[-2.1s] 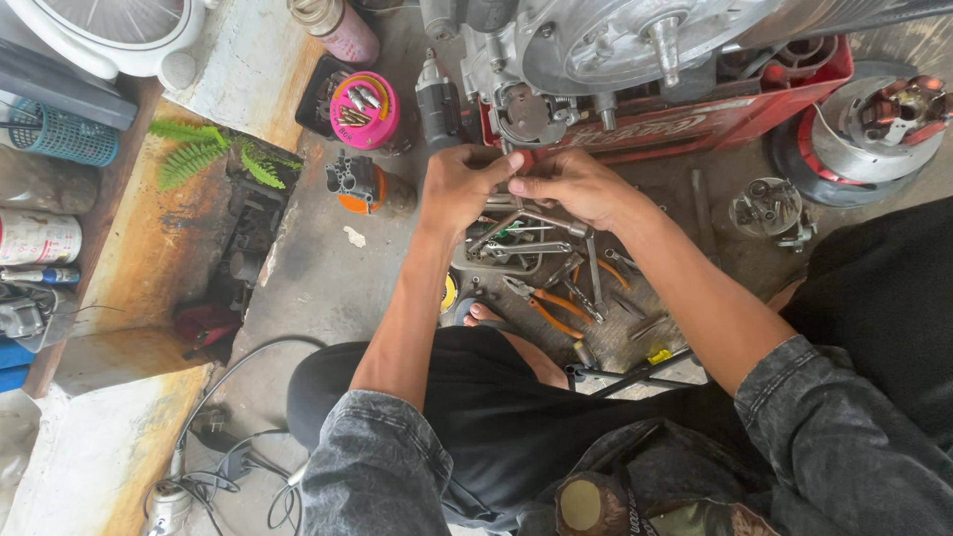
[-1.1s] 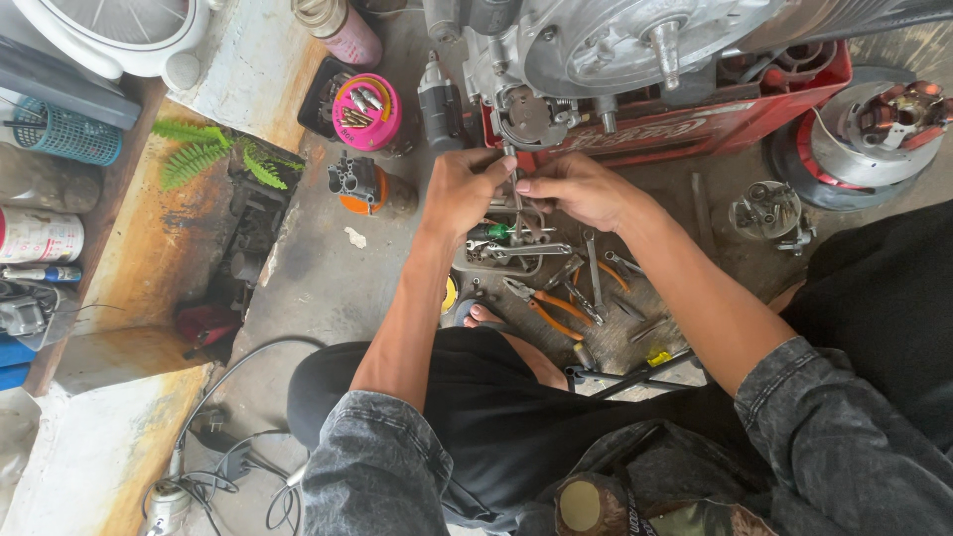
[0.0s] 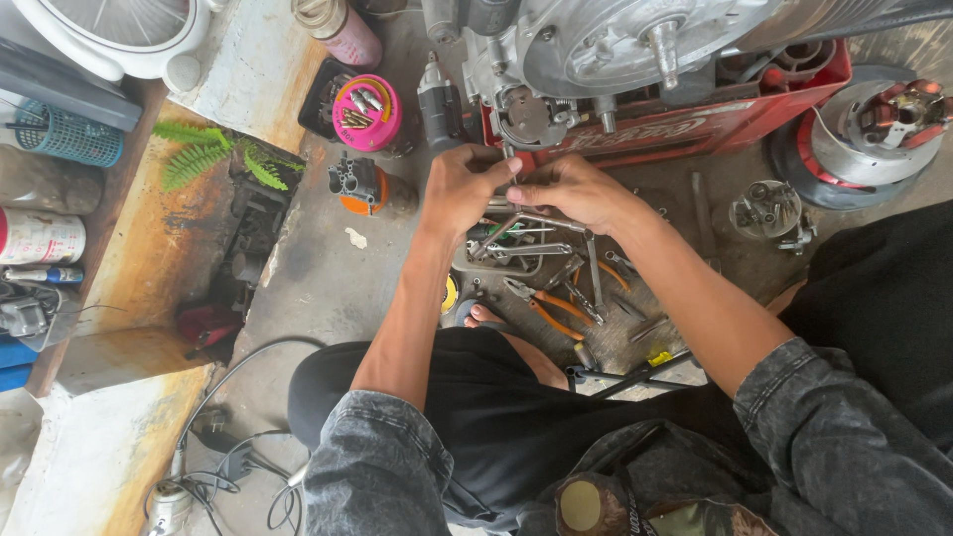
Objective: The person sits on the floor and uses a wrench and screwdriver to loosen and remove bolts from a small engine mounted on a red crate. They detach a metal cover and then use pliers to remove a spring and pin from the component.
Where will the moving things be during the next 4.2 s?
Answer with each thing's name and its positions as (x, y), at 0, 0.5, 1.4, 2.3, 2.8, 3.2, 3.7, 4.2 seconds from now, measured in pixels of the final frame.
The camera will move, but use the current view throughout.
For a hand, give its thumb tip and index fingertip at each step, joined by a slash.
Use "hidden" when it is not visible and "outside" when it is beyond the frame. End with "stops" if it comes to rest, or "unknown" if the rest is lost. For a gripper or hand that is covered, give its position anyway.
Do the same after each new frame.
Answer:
Y-shaped metal socket wrench: (520, 213) (522, 217) (525, 220) (576, 234) (588, 227) (623, 229) (616, 243) (616, 243)
left hand: (524, 169)/(505, 163) (523, 168)/(512, 161) (506, 152)/(502, 160) (490, 168)/(494, 148) (488, 171)/(492, 152) (499, 167)/(498, 146) (500, 175)/(496, 148) (500, 175)/(500, 144)
right hand: (509, 205)/(519, 215) (511, 201)/(525, 214) (511, 203)/(525, 216) (557, 199)/(553, 205) (586, 206)/(580, 209) (604, 249)/(606, 238) (607, 264)/(612, 257) (557, 193)/(544, 182)

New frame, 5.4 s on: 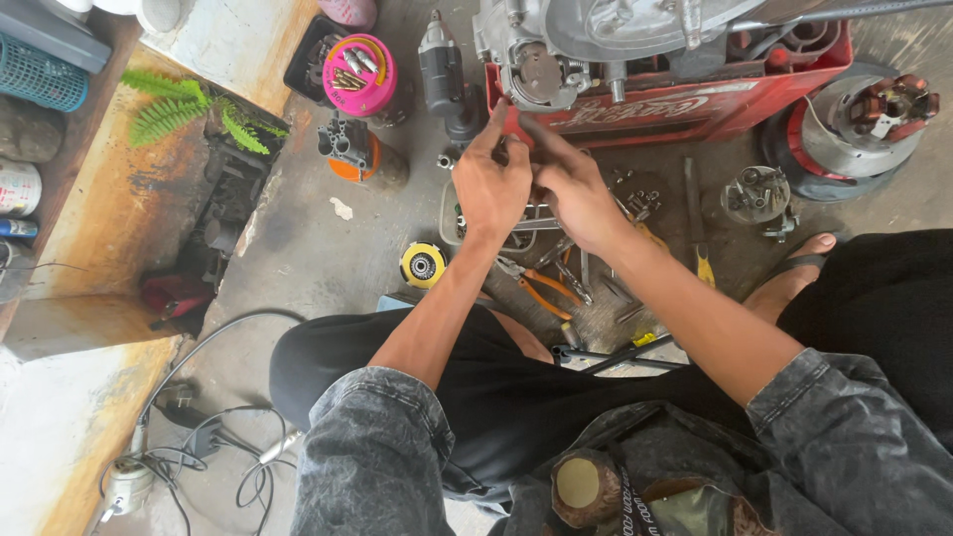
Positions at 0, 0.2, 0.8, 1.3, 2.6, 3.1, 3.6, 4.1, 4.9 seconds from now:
right hand: (535, 182)/(521, 127) (533, 186)/(512, 127) (535, 150)/(514, 119) (536, 141)/(515, 126) (533, 143)/(502, 118) (536, 145)/(501, 120) (536, 144)/(517, 125) stops

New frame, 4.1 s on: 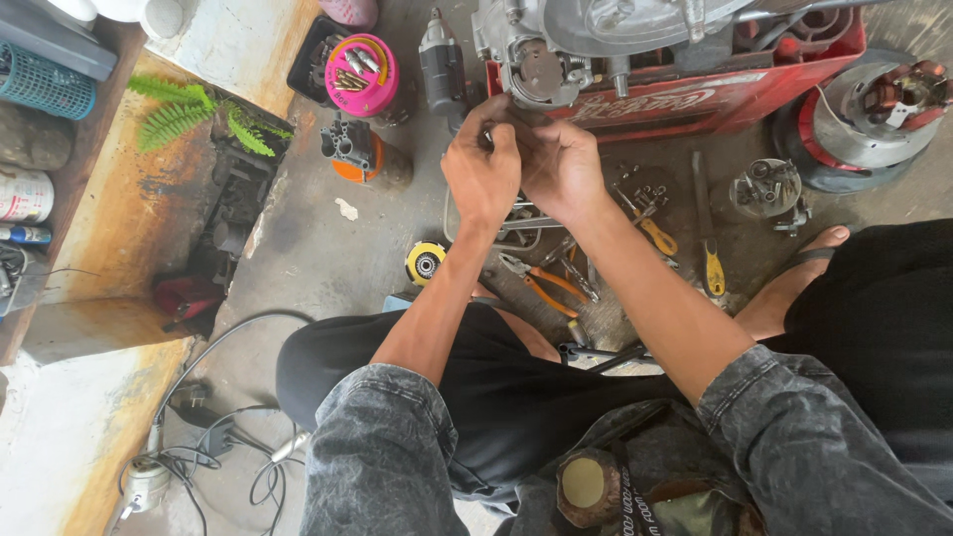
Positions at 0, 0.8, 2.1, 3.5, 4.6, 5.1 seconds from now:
green-handled screwdriver: hidden hidden (522, 204) (514, 186) (534, 209) (533, 215)
left hand: (499, 141)/(510, 109) (503, 142)/(510, 105) (500, 139)/(513, 108) (456, 120)/(469, 99) (487, 134)/(507, 121) (494, 128)/(513, 122)
right hand: (536, 139)/(514, 120) (536, 139)/(513, 118) (544, 158)/(523, 153) (515, 174)/(519, 176) (519, 188)/(521, 204) (518, 200)/(518, 218)

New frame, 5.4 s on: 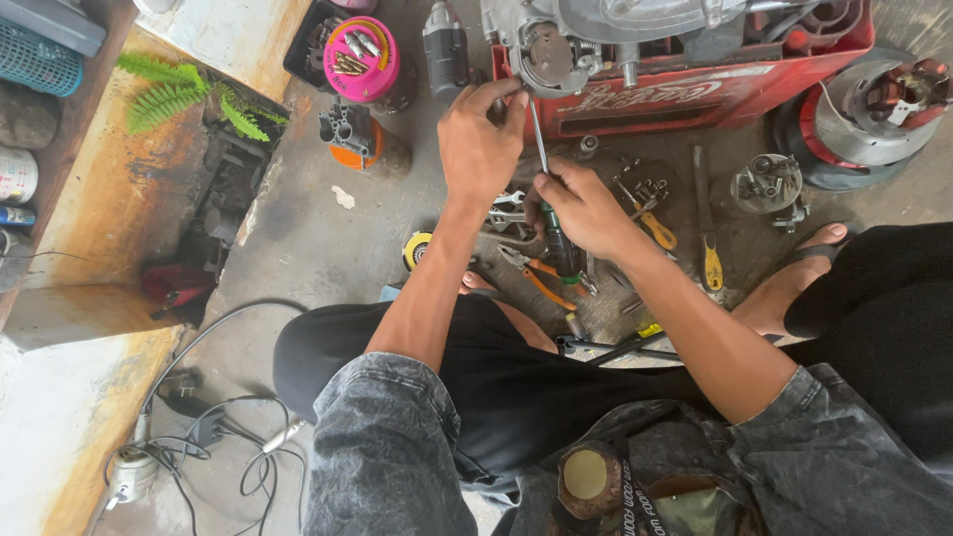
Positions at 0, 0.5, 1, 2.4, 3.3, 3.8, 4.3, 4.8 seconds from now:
green-handled screwdriver: (548, 201) (551, 198) (651, 171) (792, 149) (779, 153) (760, 158) (755, 154) (677, 211)
left hand: (522, 106)/(522, 95) (516, 102)/(520, 96) (544, 139)/(541, 141) (619, 200)/(608, 203) (622, 217)/(611, 205) (632, 211)/(626, 202) (626, 219)/(618, 222) (611, 191)/(605, 188)
right hand: (535, 185)/(532, 202) (537, 182)/(538, 202) (622, 173)/(625, 202) (777, 148)/(763, 177) (758, 155)/(774, 175) (748, 163)/(736, 183) (738, 160)/(723, 179) (657, 213)/(660, 232)

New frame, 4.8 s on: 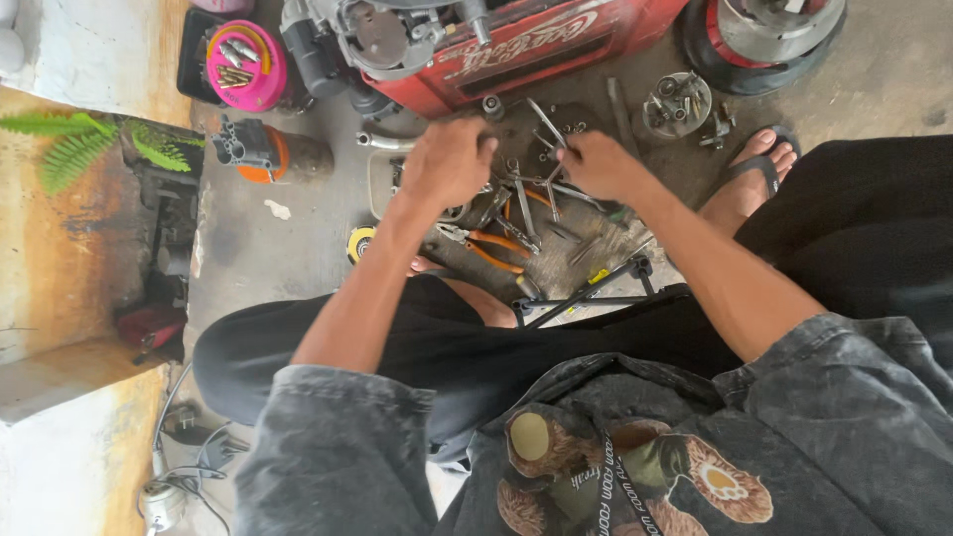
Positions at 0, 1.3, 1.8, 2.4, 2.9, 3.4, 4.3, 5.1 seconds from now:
Y-shaped metal socket wrench: (549, 183) (538, 136) (468, 130) (453, 134) stops
green-handled screwdriver: (578, 161) (538, 231) stops
left hand: (496, 159)/(495, 155) (441, 148)/(448, 144) (431, 152)/(429, 143) (426, 146)/(426, 142) (435, 100)/(433, 104) (448, 91)/(440, 92) (445, 82)/(450, 89) (457, 75)/(452, 83)
right hand: (559, 167)/(569, 185) (536, 157)/(552, 153) (454, 136)/(456, 154) (449, 129)/(442, 134) (437, 135)/(435, 131) (445, 127)/(448, 126) (434, 117)/(439, 117) (448, 116)/(453, 118)

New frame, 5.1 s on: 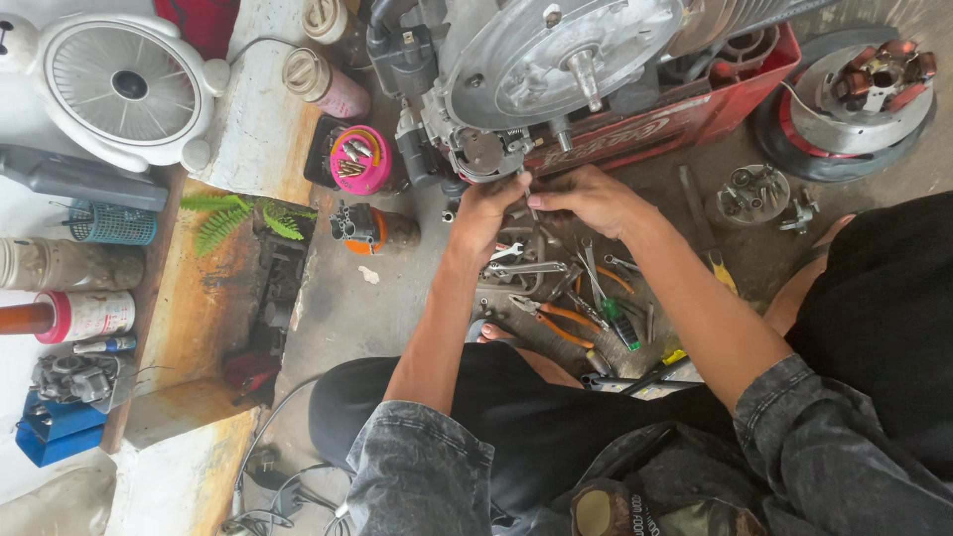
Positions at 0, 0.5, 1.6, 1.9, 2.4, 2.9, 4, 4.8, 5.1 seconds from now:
Y-shaped metal socket wrench: (535, 219) (536, 223) (536, 223) (538, 224) (540, 225) (539, 225) (543, 226) (551, 232) (556, 232)
left hand: (543, 180)/(537, 184) (528, 189)/(524, 193) (532, 182)/(532, 194) (533, 184)/(527, 196) (543, 172)/(536, 158) (530, 182)/(522, 174) (532, 182)/(531, 169) (529, 178)/(523, 173) (527, 179)/(522, 175)
right hand: (532, 210)/(535, 210) (534, 210)/(548, 221) (534, 212)/(551, 222) (534, 202)/(545, 214) (529, 210)/(538, 213) (539, 209)/(552, 220) stops

